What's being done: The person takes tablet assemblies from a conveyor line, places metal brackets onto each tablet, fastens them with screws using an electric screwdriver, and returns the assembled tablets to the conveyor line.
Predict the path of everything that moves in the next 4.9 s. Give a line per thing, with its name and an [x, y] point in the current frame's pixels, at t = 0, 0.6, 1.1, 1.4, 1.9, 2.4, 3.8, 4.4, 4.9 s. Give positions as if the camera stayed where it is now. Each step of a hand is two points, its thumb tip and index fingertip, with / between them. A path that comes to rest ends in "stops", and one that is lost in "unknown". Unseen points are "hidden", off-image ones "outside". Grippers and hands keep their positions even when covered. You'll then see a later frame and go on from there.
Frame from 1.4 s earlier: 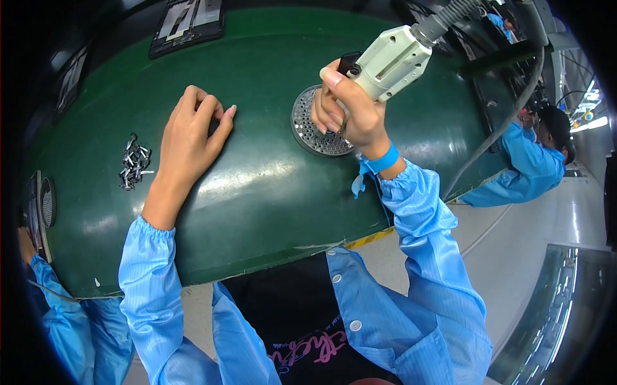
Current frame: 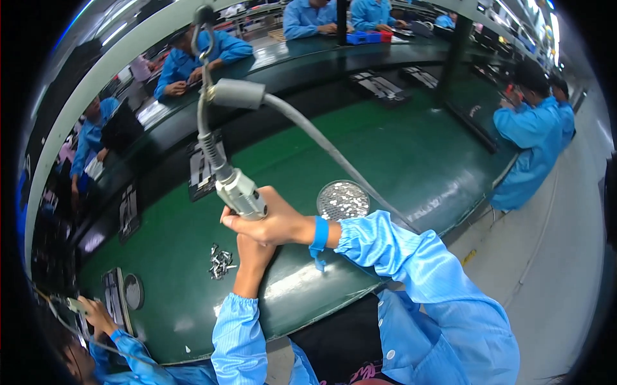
white electric screwdriver: [243, 195] [324, 153] [325, 152] [326, 152] [328, 152] [329, 152] hidden [328, 152] [329, 151]
left hand: [275, 222]/[267, 206] [266, 219]/[270, 210] [269, 222]/[271, 211] [264, 222]/[268, 213] [265, 223]/[268, 214] [266, 224]/[271, 209] [265, 226]/[269, 217] stops
right hand: [231, 219]/[232, 217] [304, 170]/[304, 176] unknown

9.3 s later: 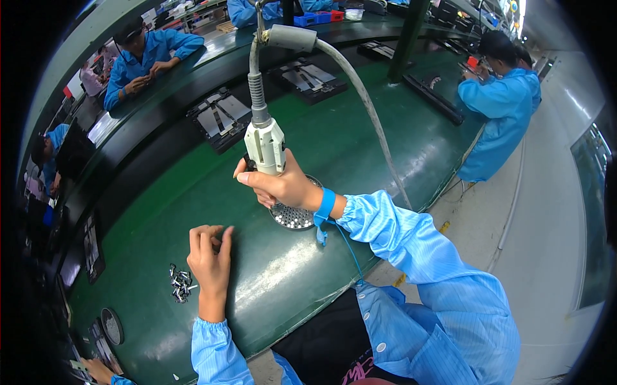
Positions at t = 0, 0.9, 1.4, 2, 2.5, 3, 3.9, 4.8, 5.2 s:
white electric screwdriver: [265, 148] [285, 140] [282, 146] [284, 144] [283, 145] [283, 147] [278, 172] [293, 139] [295, 143]
black and silver tablet assembly: [222, 117] [222, 117] [222, 117] [222, 117] [222, 117] [222, 117] [176, 152] [262, 278] [262, 278]
left hand: [227, 230]/[222, 236] [212, 222]/[211, 203] [190, 231]/[206, 207] [173, 239]/[221, 215] [174, 239]/[225, 217] [218, 251]/[221, 225] [164, 151]/[162, 164] [171, 264]/[169, 259] [174, 263]/[171, 261]
right hand: [243, 179]/[242, 176] [256, 167]/[253, 167] [253, 172]/[246, 172] [256, 169]/[249, 169] [256, 170]/[250, 171] [255, 174]/[249, 173] [253, 196]/[254, 195] [266, 163]/[259, 160] [264, 170]/[257, 168]

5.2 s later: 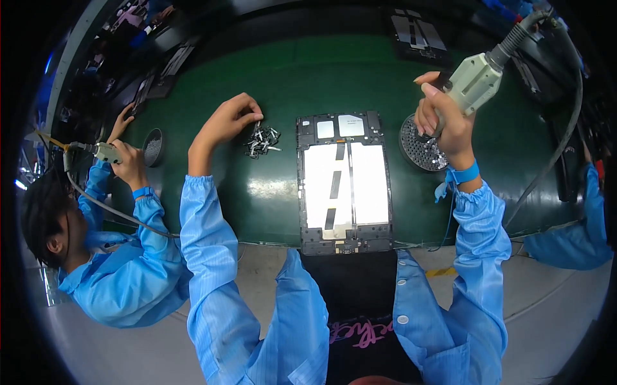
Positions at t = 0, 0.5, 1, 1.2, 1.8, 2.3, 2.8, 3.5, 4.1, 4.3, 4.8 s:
white electric screwdriver: [469, 87] [471, 90] [475, 86] [465, 76] [308, 40] [261, 54] [272, 54] [291, 61] [305, 66] [302, 71] [299, 77]
black and silver tablet assembly: [344, 181] [344, 181] [345, 179] [351, 182] [358, 186] [355, 187] [360, 187] stops
small metal bracket: [258, 123] [302, 106] [306, 113] [308, 116] [310, 122] [307, 126] [313, 122] hidden hidden hidden hidden
left hand: [262, 119]/[259, 116] [290, 107]/[295, 103] [300, 115]/[302, 109] [303, 120]/[306, 118] [303, 125]/[310, 124] [299, 128]/[307, 126] [304, 124]/[311, 121] [301, 127]/[309, 125] stops
right hand: [428, 86]/[419, 81] [432, 89]/[419, 81] [428, 89]/[419, 82] [423, 76]/[410, 71] [272, 59]/[270, 71] [213, 51]/[215, 58] [226, 66]/[226, 72] unknown

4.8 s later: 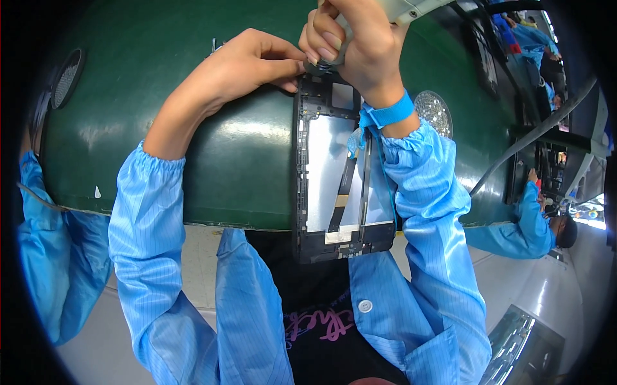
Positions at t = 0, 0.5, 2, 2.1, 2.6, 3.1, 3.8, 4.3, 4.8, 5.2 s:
white electric screwdriver: [400, 10] outside [520, 103] [518, 107] [504, 121] [511, 123] [516, 123] [514, 124] [517, 131] [517, 132]
black and silver tablet assembly: [343, 167] [350, 173] [414, 51] [429, 34] outside stops
black and silver tablet assembly: outside outside outside outside outside outside [349, 132] stops
left hand: [303, 69]/[308, 68] [286, 47]/[280, 47] [321, 80]/[353, 46] [354, 56]/[375, 26] outside outside [305, 137]/[268, 122] [256, 33]/[229, 39] outside outside
right hand: outside/[326, 8] outside/[308, 1] [503, 90]/[496, 82] [503, 93]/[497, 84] [487, 104]/[484, 96] [491, 105]/[488, 97] [491, 105]/[487, 96] [489, 109]/[478, 97] [487, 114]/[472, 103] [483, 114]/[477, 109]

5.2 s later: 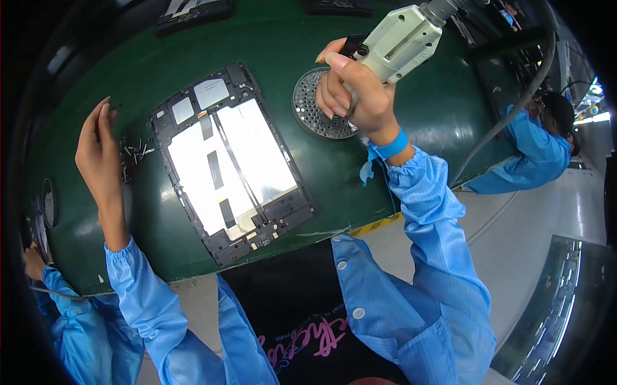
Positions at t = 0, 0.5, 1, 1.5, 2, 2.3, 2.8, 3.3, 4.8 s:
white electric screwdriver: [397, 47] [394, 46] [412, 48] outside [154, 4] [147, 14] outside [383, 31] [380, 33]
small metal bracket: [109, 100] [135, 101] [162, 104] [170, 101] [174, 104] [168, 104] stops
left hand: [106, 114]/[106, 100] [123, 109]/[126, 100] [156, 111]/[158, 105] [162, 108]/[170, 100] [166, 109]/[170, 108] [162, 108]/[168, 105] [161, 109]/[167, 105] [156, 114]/[160, 110] [154, 114]/[160, 112]
right hand: [332, 60]/[324, 60] [330, 59]/[313, 39] [358, 52]/[329, 38] [168, 21]/[172, 38] [117, 47]/[121, 61] [115, 55]/[116, 69] outside/[165, 14] [321, 48]/[308, 53] [312, 51]/[291, 43]

